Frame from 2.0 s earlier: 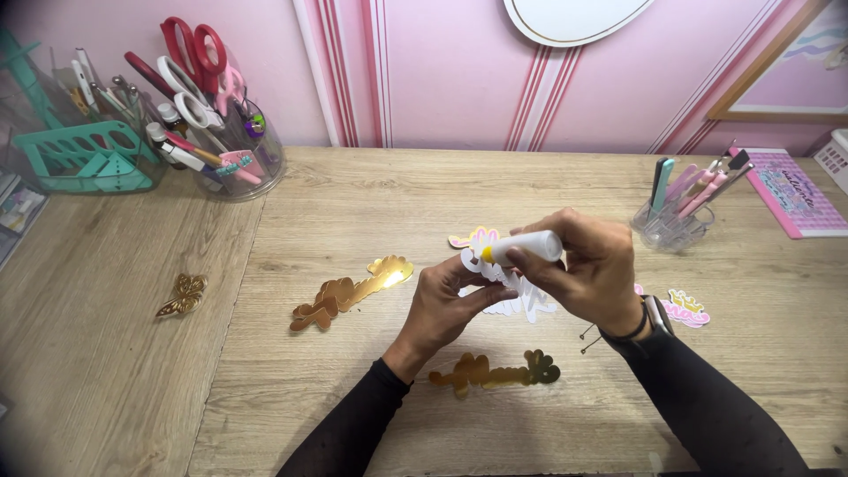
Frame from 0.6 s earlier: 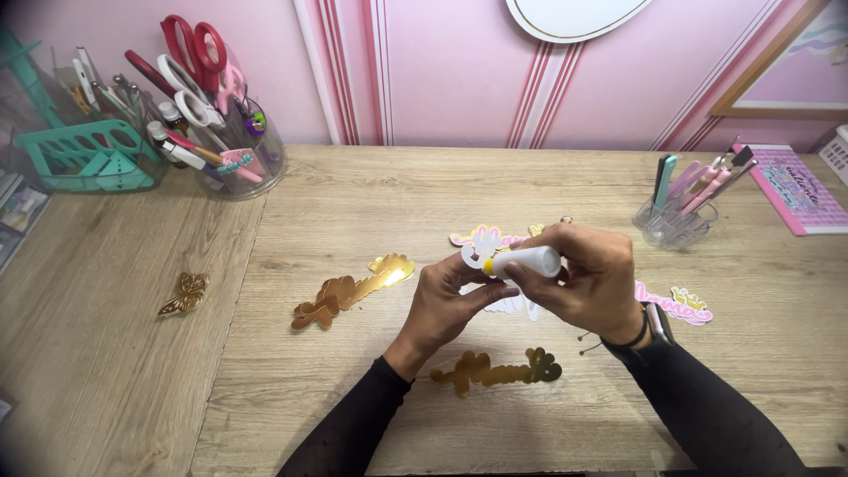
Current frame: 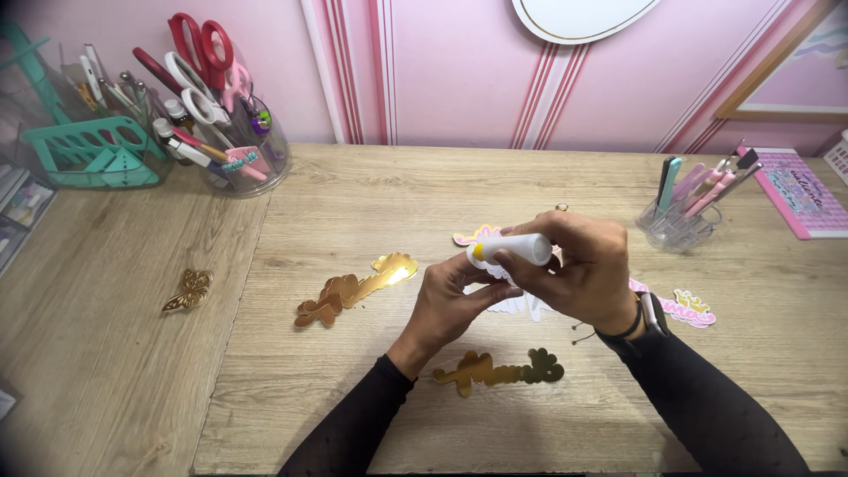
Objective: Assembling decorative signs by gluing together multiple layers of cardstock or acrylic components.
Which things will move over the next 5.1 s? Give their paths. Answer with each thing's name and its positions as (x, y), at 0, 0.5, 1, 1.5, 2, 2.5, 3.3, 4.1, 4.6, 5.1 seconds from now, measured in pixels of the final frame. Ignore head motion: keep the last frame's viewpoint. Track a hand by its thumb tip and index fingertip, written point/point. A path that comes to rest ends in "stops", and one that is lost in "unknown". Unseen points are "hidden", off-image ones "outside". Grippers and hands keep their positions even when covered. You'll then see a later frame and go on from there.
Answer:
white glue bottle with yellow tip: (513, 249) (676, 240) (667, 243) (597, 248) (679, 304) (675, 254) (682, 250) (621, 199) (655, 215) (643, 232)
white-backed Mama cutout: (496, 268) (503, 265) (516, 275) (536, 287) (612, 338) (618, 353) stops
white-backed Mama cutout: (673, 307) (673, 307) (673, 307) (673, 307) (673, 307) (672, 271) (663, 268) (618, 239) (599, 246) (545, 246)
left hand: (515, 294)/(509, 261) (506, 282)/(501, 252) (524, 293)/(518, 267) (540, 306)/(528, 279) (506, 280)/(501, 234) (520, 283)/(524, 247) (519, 284)/(524, 249) (545, 299)/(545, 273) (520, 301)/(516, 232) (518, 271)/(518, 241)
right hand: (500, 248)/(507, 241) (680, 247)/(683, 216) (651, 269)/(663, 233) (550, 305)/(587, 240) (637, 368)/(666, 300) (650, 307)/(662, 248) (656, 293)/(667, 239) (608, 265)/(633, 192) (613, 252)/(667, 202) (627, 245)/(650, 214)

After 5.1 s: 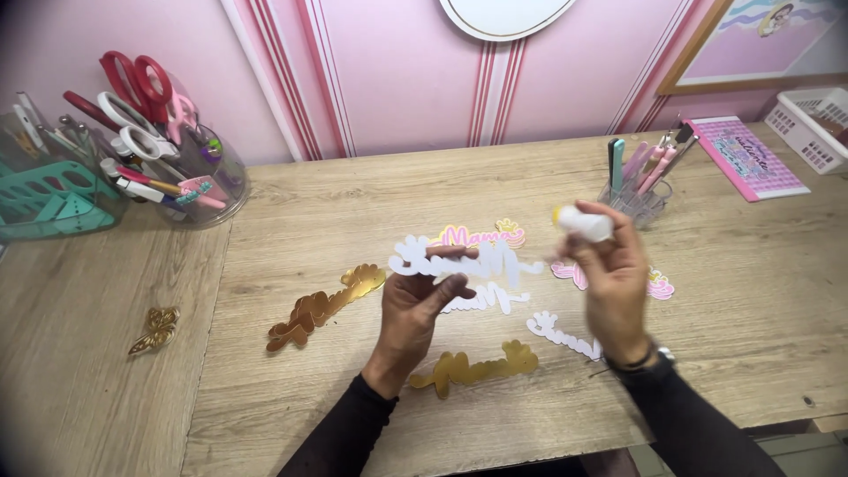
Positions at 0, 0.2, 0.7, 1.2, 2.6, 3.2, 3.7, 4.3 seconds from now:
white glue bottle with yellow tip: (584, 223) (605, 258) (568, 281) (562, 279) (546, 268) (544, 253) (531, 254) (519, 269)
right hand: (571, 238)/(590, 204) (602, 250)/(597, 235) (558, 275)/(565, 270) (556, 275)/(561, 270) (541, 268)/(545, 262) (538, 253)/(544, 244) (526, 257)/(531, 247) (509, 268)/(514, 259)

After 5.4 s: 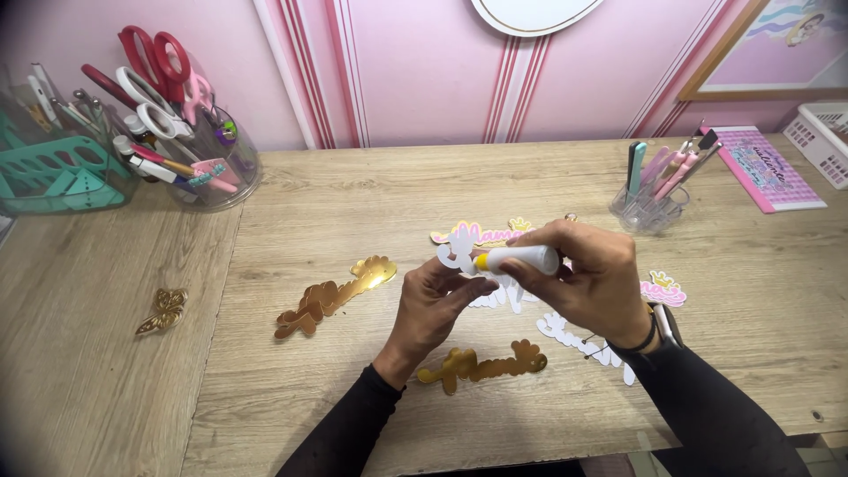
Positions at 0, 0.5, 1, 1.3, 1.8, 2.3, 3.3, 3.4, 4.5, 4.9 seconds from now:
white glue bottle with yellow tip: (519, 260) (518, 240) (508, 251) (504, 245) (493, 252) (617, 220) (645, 209) stops
white-backed Mama cutout: (474, 262) (486, 269) (482, 271) (484, 270) (480, 269) (480, 265) (499, 282) (499, 284) (649, 305) (641, 337)
left hand: (493, 287)/(490, 259) (501, 287)/(498, 260) (498, 288)/(493, 259) (497, 288)/(494, 262) (498, 290)/(493, 265) (477, 275)/(478, 251) (508, 300)/(499, 273) (507, 301)/(498, 276) (501, 350)/(500, 321) (405, 399)/(407, 378)
right hand: (502, 257)/(510, 247) (504, 240)/(510, 230) (492, 248)/(498, 238) (483, 243)/(489, 232) (474, 247)/(479, 241) (614, 220)/(624, 200) (620, 241)/(650, 201) (574, 293)/(607, 231) (669, 328)/(685, 278) (643, 359)/(652, 311)

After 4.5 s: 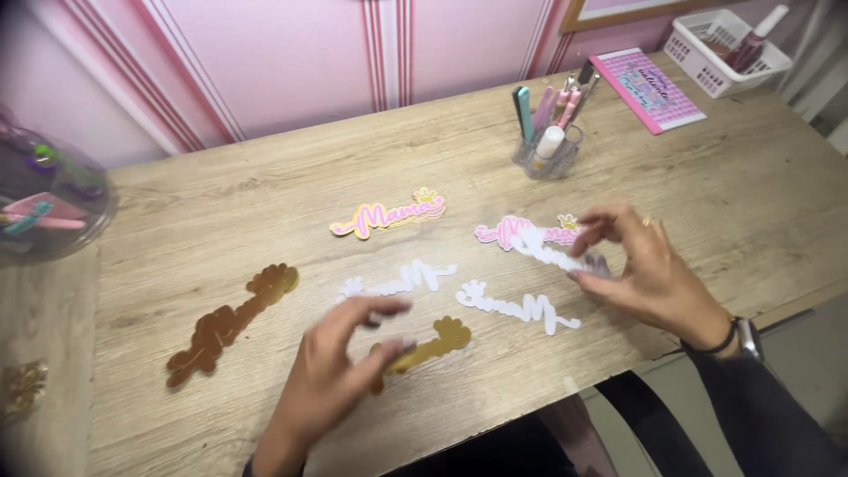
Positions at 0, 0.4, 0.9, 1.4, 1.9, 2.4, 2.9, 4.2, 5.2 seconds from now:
white-backed Mama cutout: (556, 254) (557, 284) (573, 294) stops
white-backed pink Mama cutout: (398, 282) (398, 282) (398, 282) (377, 298) (390, 320) (454, 353) (400, 379) (352, 378) (357, 375)
gold mirror backing cutout: (421, 350) (421, 350) (387, 372) (383, 375) (409, 388) (389, 405) (389, 405) hidden hidden
left hand: (410, 346)/(408, 312) (325, 419)/(323, 396) (321, 319)/(330, 291) (367, 303)/(372, 274) (392, 336)/(376, 313) (451, 379)/(403, 342) (387, 469)/(355, 441) (390, 476)/(366, 423) (393, 475)/(364, 414)
right hand: (576, 275)/(582, 223) (562, 305)/(563, 257) (412, 432)/(392, 379) (439, 399)/(404, 391) (449, 381)/(433, 364) (478, 369)/(489, 338) (448, 398)/(440, 377) (403, 401)/(392, 391) (405, 402)/(394, 391)

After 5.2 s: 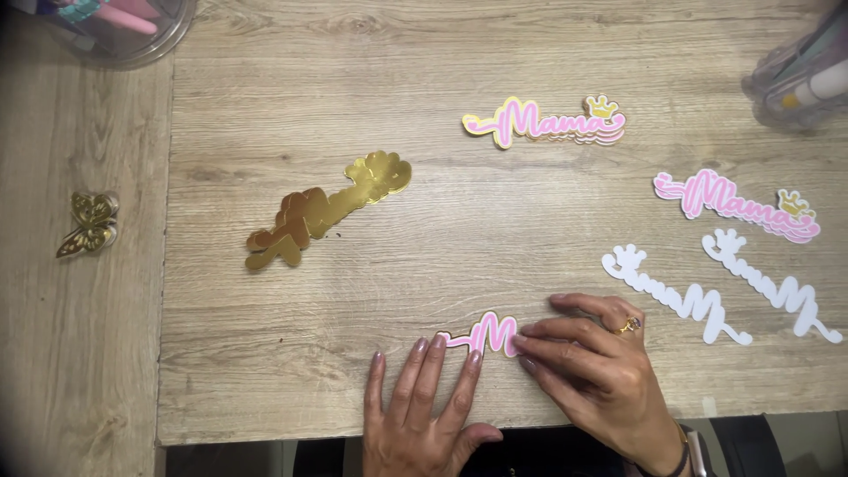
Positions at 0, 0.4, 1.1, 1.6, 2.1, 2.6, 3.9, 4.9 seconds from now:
white-backed pink Mama cutout: (510, 337) (526, 336) (522, 340) (526, 345) (519, 342) (520, 342) (514, 342) (508, 335)
left hand: (504, 439)/(477, 357) (507, 432)/(481, 354) (505, 438)/(478, 357) (510, 446)/(477, 366) (525, 408)/(540, 356) (525, 406)/(542, 357) (453, 404)/(475, 348) (535, 437)/(506, 376)
right hand: (528, 359)/(520, 344) (601, 368)/(625, 338) (584, 386)/(587, 352) (591, 412)/(598, 369) (590, 408)/(561, 372) (585, 405)/(594, 347) (592, 403)/(587, 338) (581, 449)/(597, 369)

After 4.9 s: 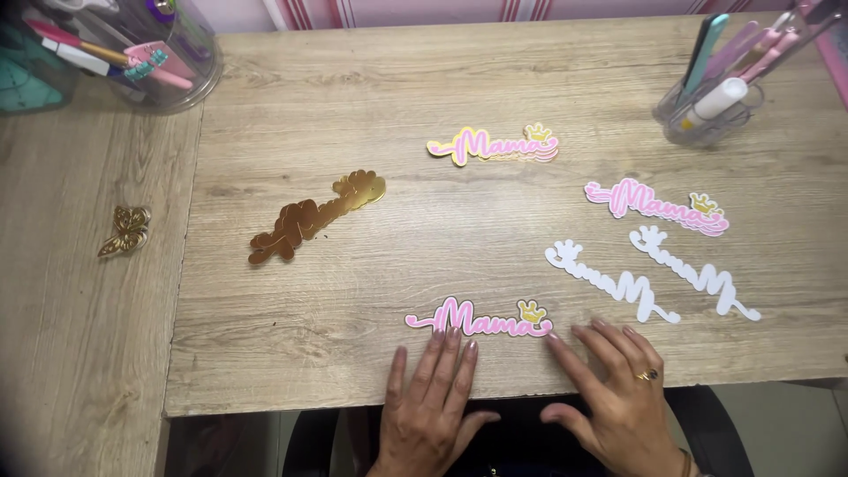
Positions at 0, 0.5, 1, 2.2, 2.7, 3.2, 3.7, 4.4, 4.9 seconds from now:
white-backed Mama cutout: (611, 282) (611, 282) (611, 282) (611, 282) (620, 276) (611, 273) (609, 279) (607, 375) (590, 383)
white-backed pink Mama cutout: (480, 321) (487, 319) (442, 249) stops
gold mirror backing cutout: hidden hidden (321, 212) (523, 346) (528, 345) (531, 346) (503, 326) (491, 307) (503, 315)
left hand: (503, 410)/(474, 348) (463, 417)/(418, 349) (319, 239)/(294, 198) (507, 366)/(500, 325) (504, 353)/(497, 317) (508, 360)/(510, 339) (523, 382)/(500, 336) (506, 357)/(487, 315) (500, 357)/(499, 320)
right hand: (541, 413)/(552, 341) (498, 427)/(503, 349) (478, 322)/(455, 264) (639, 322)/(680, 263) (610, 289)/(644, 242) (603, 286)/(629, 236) (602, 297)/(626, 241) (598, 396)/(600, 339) (593, 394)/(581, 370)

